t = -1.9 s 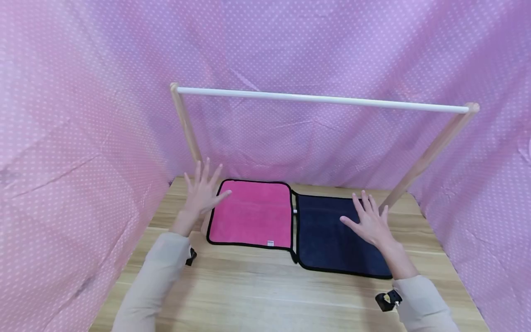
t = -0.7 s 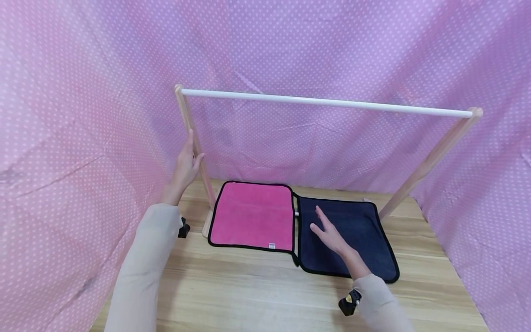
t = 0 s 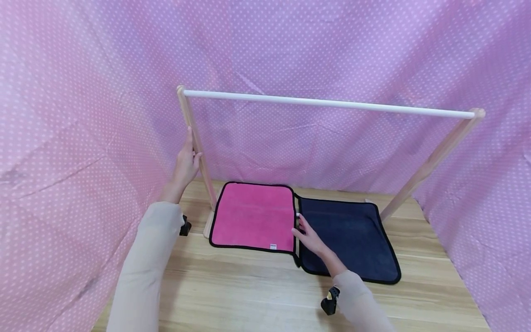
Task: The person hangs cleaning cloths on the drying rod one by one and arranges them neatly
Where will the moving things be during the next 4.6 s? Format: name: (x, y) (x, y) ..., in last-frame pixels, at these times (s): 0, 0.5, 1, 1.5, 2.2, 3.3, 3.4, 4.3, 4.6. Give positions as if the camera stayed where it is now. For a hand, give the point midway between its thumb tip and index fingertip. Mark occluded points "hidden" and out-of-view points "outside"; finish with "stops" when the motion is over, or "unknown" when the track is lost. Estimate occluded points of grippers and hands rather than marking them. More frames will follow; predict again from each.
pink cleaning cloth: (255, 217) (255, 217) (255, 217) (254, 216) (252, 215) (268, 205) (270, 201) (281, 159) (283, 143)
right hand: (295, 222) (292, 223) (291, 222) (290, 221) (284, 219) (280, 185) (282, 181) (288, 132) (292, 115)

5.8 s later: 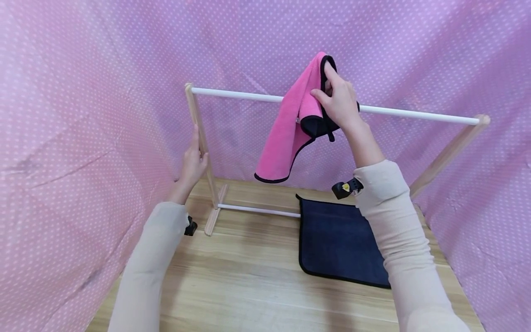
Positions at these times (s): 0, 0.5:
left hand: (197, 139) (209, 161)

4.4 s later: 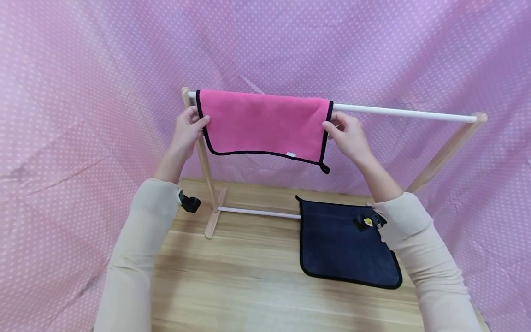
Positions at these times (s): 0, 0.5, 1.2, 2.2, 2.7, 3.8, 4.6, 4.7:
left hand: (205, 110) (189, 97) (186, 101) (191, 130) (193, 143) (200, 165) stops
right hand: (323, 121) (321, 109) (317, 109) (317, 141) (317, 156) (322, 191) (323, 211) (325, 212)

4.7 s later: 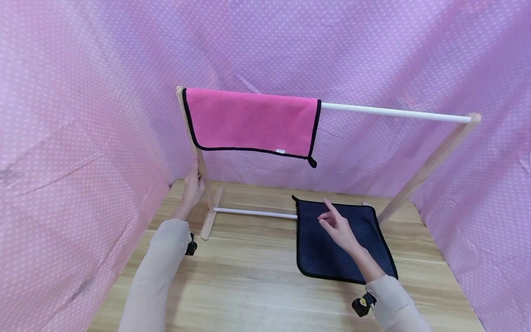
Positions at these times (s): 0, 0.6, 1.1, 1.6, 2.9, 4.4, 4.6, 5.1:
dark navy cleaning cloth: (343, 241) (343, 241) (343, 241) (343, 241) (343, 241) (352, 217) (358, 210) (371, 193)
right hand: (322, 212) (340, 224) (354, 230) (365, 236) (380, 245) (374, 191) (378, 185) (400, 157)

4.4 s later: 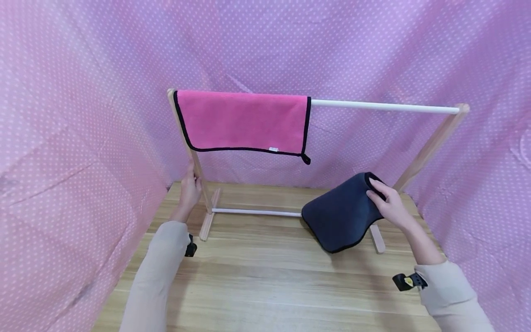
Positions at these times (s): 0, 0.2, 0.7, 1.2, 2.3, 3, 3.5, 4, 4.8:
dark navy cleaning cloth: (345, 212) (351, 204) (361, 186) (375, 162) (380, 137) (376, 137) stops
left hand: (191, 169) (191, 168) (191, 167) (192, 167) (191, 166) (196, 169) (235, 177) (291, 177) (319, 167)
right hand: (368, 186) (371, 180) (391, 151) (405, 127) (416, 76) stops

